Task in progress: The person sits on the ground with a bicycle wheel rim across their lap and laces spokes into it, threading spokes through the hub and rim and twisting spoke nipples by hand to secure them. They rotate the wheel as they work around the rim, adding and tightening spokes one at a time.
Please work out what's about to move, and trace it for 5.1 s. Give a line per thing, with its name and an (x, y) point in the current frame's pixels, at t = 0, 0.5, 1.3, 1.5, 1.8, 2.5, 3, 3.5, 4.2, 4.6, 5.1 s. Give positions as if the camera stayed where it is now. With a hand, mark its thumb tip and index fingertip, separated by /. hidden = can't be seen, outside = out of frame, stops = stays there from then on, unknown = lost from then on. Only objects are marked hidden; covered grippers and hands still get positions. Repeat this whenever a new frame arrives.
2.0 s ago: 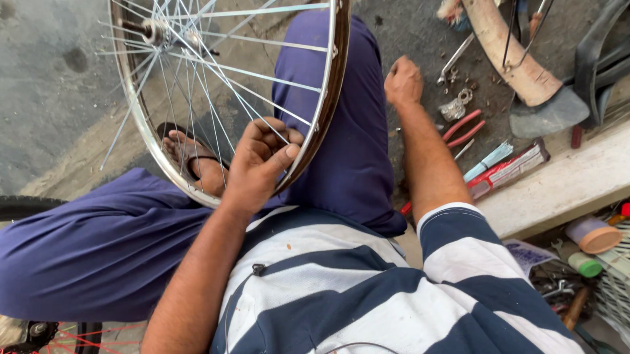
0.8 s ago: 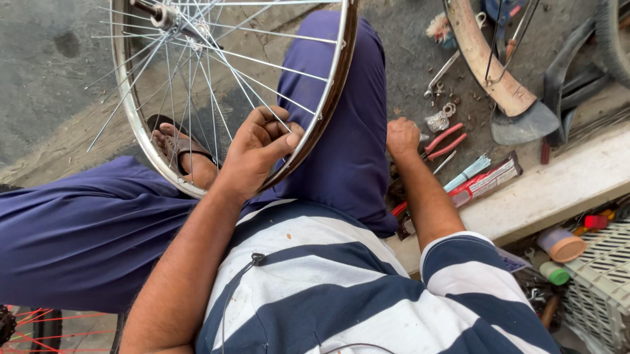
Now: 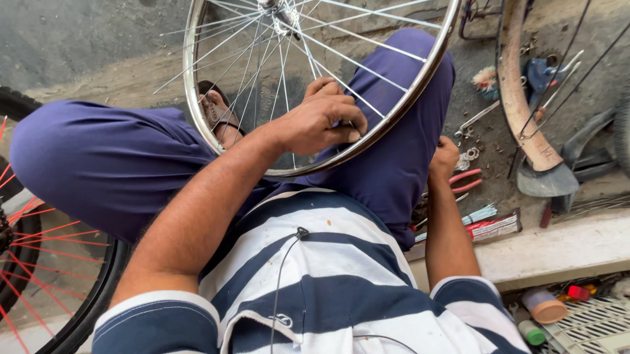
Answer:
silver spoked bicycle wheel: (310, 29) (289, 20) (277, 17) (276, 15) (278, 18) (290, 14) (294, 23) (301, 21) (305, 34) stops
small metal spoke nipple: hidden (403, 142) (383, 123) (379, 121) hidden hidden hidden hidden (379, 125) (379, 127) hidden
left hand: (357, 142)/(358, 135) (393, 151)/(402, 130) (373, 132)/(383, 115) (369, 120)/(373, 89) (245, 32)/(234, 22) (301, 92)/(286, 94) (320, 136)/(311, 129) (370, 89)/(367, 94) (369, 94)/(361, 99) (367, 98)/(361, 100) (369, 109)/(363, 96)
right hand: (428, 136)/(430, 138) (412, 142)/(408, 136) (383, 128)/(388, 123) (379, 125)/(387, 118) (365, 110)/(364, 104) (368, 104)/(368, 97) (369, 109)/(368, 103) (423, 72)/(432, 68) (382, 123)/(396, 116) stops

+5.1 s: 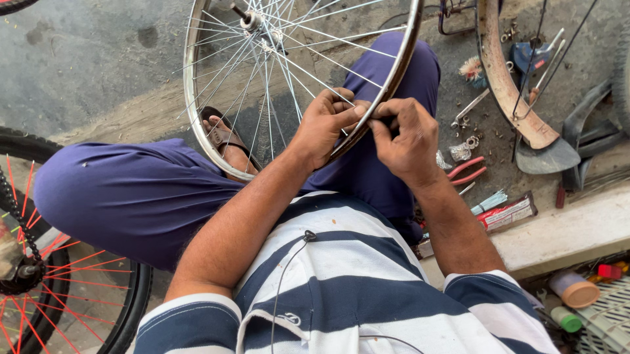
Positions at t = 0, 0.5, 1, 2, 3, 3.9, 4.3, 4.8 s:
silver spoked bicycle wheel: (291, 47) (308, 50) (304, 53) (315, 45) (311, 47) (308, 34) (289, 44) (283, 52)
small metal spoke nipple: hidden hidden hidden hidden hidden (433, 131) (372, 142) (371, 139)
left hand: (359, 107)/(353, 96) (352, 112)/(342, 99) (350, 112)/(338, 101) (354, 115)/(341, 99) (359, 114)/(344, 99) (364, 111)/(349, 112) (369, 142)/(377, 129) (365, 138)/(371, 126)
right hand: (371, 117)/(384, 109) (374, 126)/(376, 117) (413, 128)/(428, 125) (450, 136)/(453, 138) (458, 139)/(461, 134) (438, 126)/(441, 127) (374, 144)/(379, 136) (375, 140)/(378, 134)

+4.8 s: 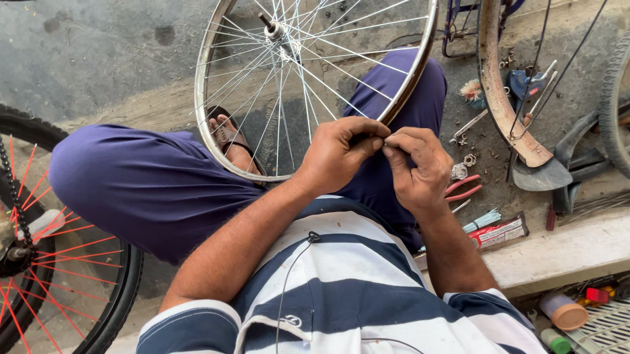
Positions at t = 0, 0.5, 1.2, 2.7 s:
silver spoked bicycle wheel: (307, 55) (305, 54) (311, 59) (327, 67)
small metal spoke nipple: (384, 144) (371, 153) (375, 143) hidden
left hand: (379, 142)/(385, 131) (333, 132)/(319, 125) (370, 122)/(365, 123) (359, 137)/(352, 125)
right hand: (388, 144)/(391, 139) (375, 153)/(376, 150) (377, 143)/(393, 138) (469, 155)/(478, 158)

